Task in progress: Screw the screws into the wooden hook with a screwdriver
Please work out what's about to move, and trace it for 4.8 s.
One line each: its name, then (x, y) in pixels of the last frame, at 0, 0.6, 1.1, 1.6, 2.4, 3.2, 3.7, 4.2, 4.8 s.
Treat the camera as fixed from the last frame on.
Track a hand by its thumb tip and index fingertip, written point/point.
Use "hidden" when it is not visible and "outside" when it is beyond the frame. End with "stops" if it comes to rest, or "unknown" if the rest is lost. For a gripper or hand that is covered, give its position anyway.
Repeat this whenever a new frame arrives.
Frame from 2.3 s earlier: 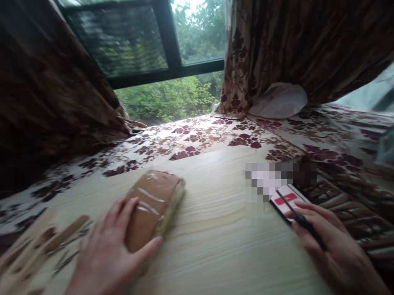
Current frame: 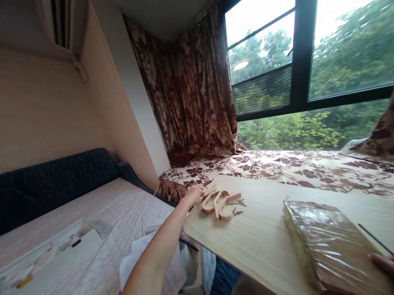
black-handled screwdriver: hidden outside outside (384, 211) outside (389, 190) (374, 171) (351, 181) (348, 178)
curved wooden hook: hidden (267, 181) (318, 174) (309, 179) (333, 208) (297, 192) (320, 187) (311, 187) (304, 190)

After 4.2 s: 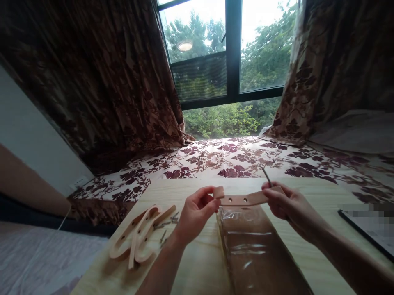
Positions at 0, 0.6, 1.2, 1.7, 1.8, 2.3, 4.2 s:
plastic-wrapped brown board: (257, 252) (257, 252) (257, 252) (276, 265) (277, 265) (276, 265) (270, 262)
black-handled screwdriver: (271, 185) (268, 181) (268, 190) (292, 193) (292, 193) (293, 193) (285, 208)
curved wooden hook: (240, 200) (234, 202) (236, 209) (258, 205) (258, 205) (259, 204) (256, 233)
left hand: (222, 200)/(219, 192) (215, 204)/(214, 193) (220, 211)/(222, 204) (241, 248)/(236, 233) (242, 248)/(237, 231) (248, 246)/(242, 229) (231, 246)/(230, 240)
right hand: (262, 188)/(263, 192) (259, 186)/(259, 185) (255, 194)/(257, 195) (278, 193)/(284, 198) (278, 193)/(287, 201) (278, 193)/(286, 199) (274, 212)/(274, 216)

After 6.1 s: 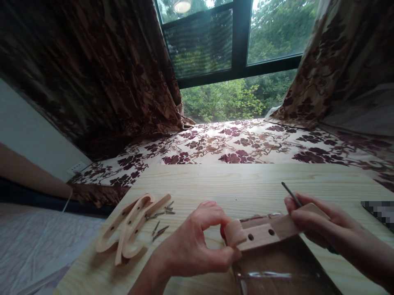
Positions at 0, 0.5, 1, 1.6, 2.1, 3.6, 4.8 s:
black-handled screwdriver: (299, 205) (301, 204) (297, 202) (298, 202) hidden (295, 200) (287, 194)
curved wooden hook: (265, 234) (266, 234) (265, 230) (265, 229) hidden (261, 227) (273, 222)
left hand: (233, 256)/(233, 242) (241, 273)/(236, 232) (153, 213)/(150, 220) (157, 220)/(155, 212) (152, 220)/(154, 224) (230, 219)/(239, 222) (261, 221)/(269, 232)

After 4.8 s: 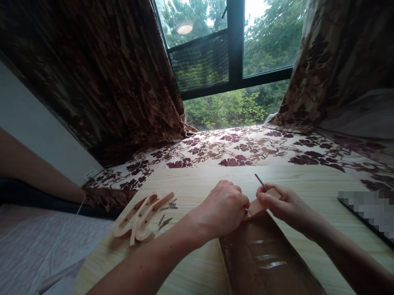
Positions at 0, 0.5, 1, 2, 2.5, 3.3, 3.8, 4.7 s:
black-handled screwdriver: (264, 187) (256, 173) (259, 182) (255, 183) (254, 182) (254, 182) (254, 183) (275, 175)
curved wooden hook: (253, 210) (244, 197) (240, 207) (245, 209) (249, 207) stops
small metal screw: hidden (238, 198) (235, 199) (238, 206) hidden hidden hidden hidden
left hand: (243, 208)/(248, 216) (232, 194)/(242, 199) (231, 196)/(239, 199) (236, 204)/(244, 210) (240, 208)/(246, 217) (242, 210)/(247, 216) stops
right hand: (258, 197)/(260, 200) (248, 178)/(253, 186) (248, 187)/(255, 194) (251, 193)/(254, 198) (251, 194)/(254, 197) (252, 196)/(255, 199) (252, 195)/(254, 199) (268, 182)/(261, 179)

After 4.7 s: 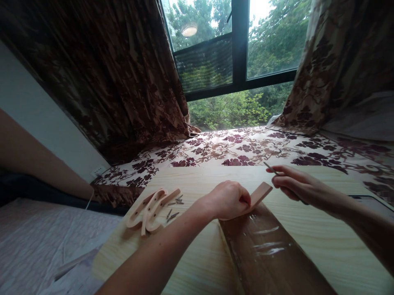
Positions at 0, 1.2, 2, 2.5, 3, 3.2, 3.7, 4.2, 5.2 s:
black-handled screwdriver: (275, 173) (271, 195) (259, 188) (255, 187) (247, 178) (251, 178) (255, 180) (253, 179) (250, 179)
left hand: (243, 205)/(250, 209) (250, 210)/(251, 212) (248, 209)/(246, 214) (246, 209)/(244, 214) (246, 208)/(245, 213) (246, 208)/(247, 211) (245, 207)/(246, 211) (246, 208)/(246, 211) (248, 210)/(248, 212)
right hand: (268, 178)/(263, 176) (276, 200)/(271, 205) (263, 191)/(255, 194) (256, 191)/(255, 194) (251, 185)/(240, 178) (254, 183)/(249, 180) (255, 180)/(254, 178) (252, 180)/(252, 180) (248, 179)/(249, 179)

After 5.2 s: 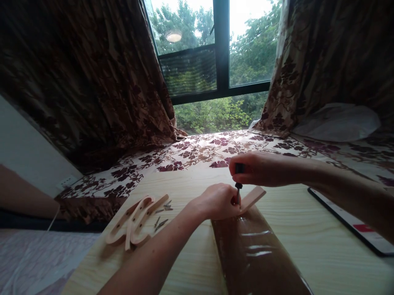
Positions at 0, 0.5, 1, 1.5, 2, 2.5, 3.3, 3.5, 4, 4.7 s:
plastic-wrapped brown board: (254, 251) (254, 251) (254, 251) (254, 251) (254, 251) (254, 251) (254, 249) (255, 248) (252, 237) (242, 222)
black-handled screwdriver: (239, 179) (240, 179) (239, 179) (237, 178) (239, 178) (238, 179) (241, 182) (238, 181) (234, 171) (233, 170)
curved wooden hook: (244, 205) (244, 205) (244, 205) (244, 204) (244, 205) (244, 206) (234, 210) (234, 210) (234, 210) (229, 192)
small metal screw: (238, 203) (238, 203) (238, 204) (238, 203) (238, 203) (238, 204) (240, 208) (238, 207) (231, 191) (229, 188)
left hand: (238, 209)/(238, 212) (237, 210)/(238, 212) (236, 210)/(239, 212) (235, 208)/(238, 213) (235, 208)/(238, 212) (235, 208)/(236, 213) (280, 281)/(272, 280) (276, 273)/(270, 271) (252, 268)/(255, 231) (222, 195)/(223, 199)
right hand: (237, 179)/(237, 180) (238, 177)/(238, 179) (237, 176)/(239, 180) (232, 175)/(236, 177) (237, 175)/(239, 178) (232, 174)/(238, 177) (232, 174)/(239, 178) (231, 174)/(238, 178) (228, 163)/(232, 166) (228, 165)/(233, 169)

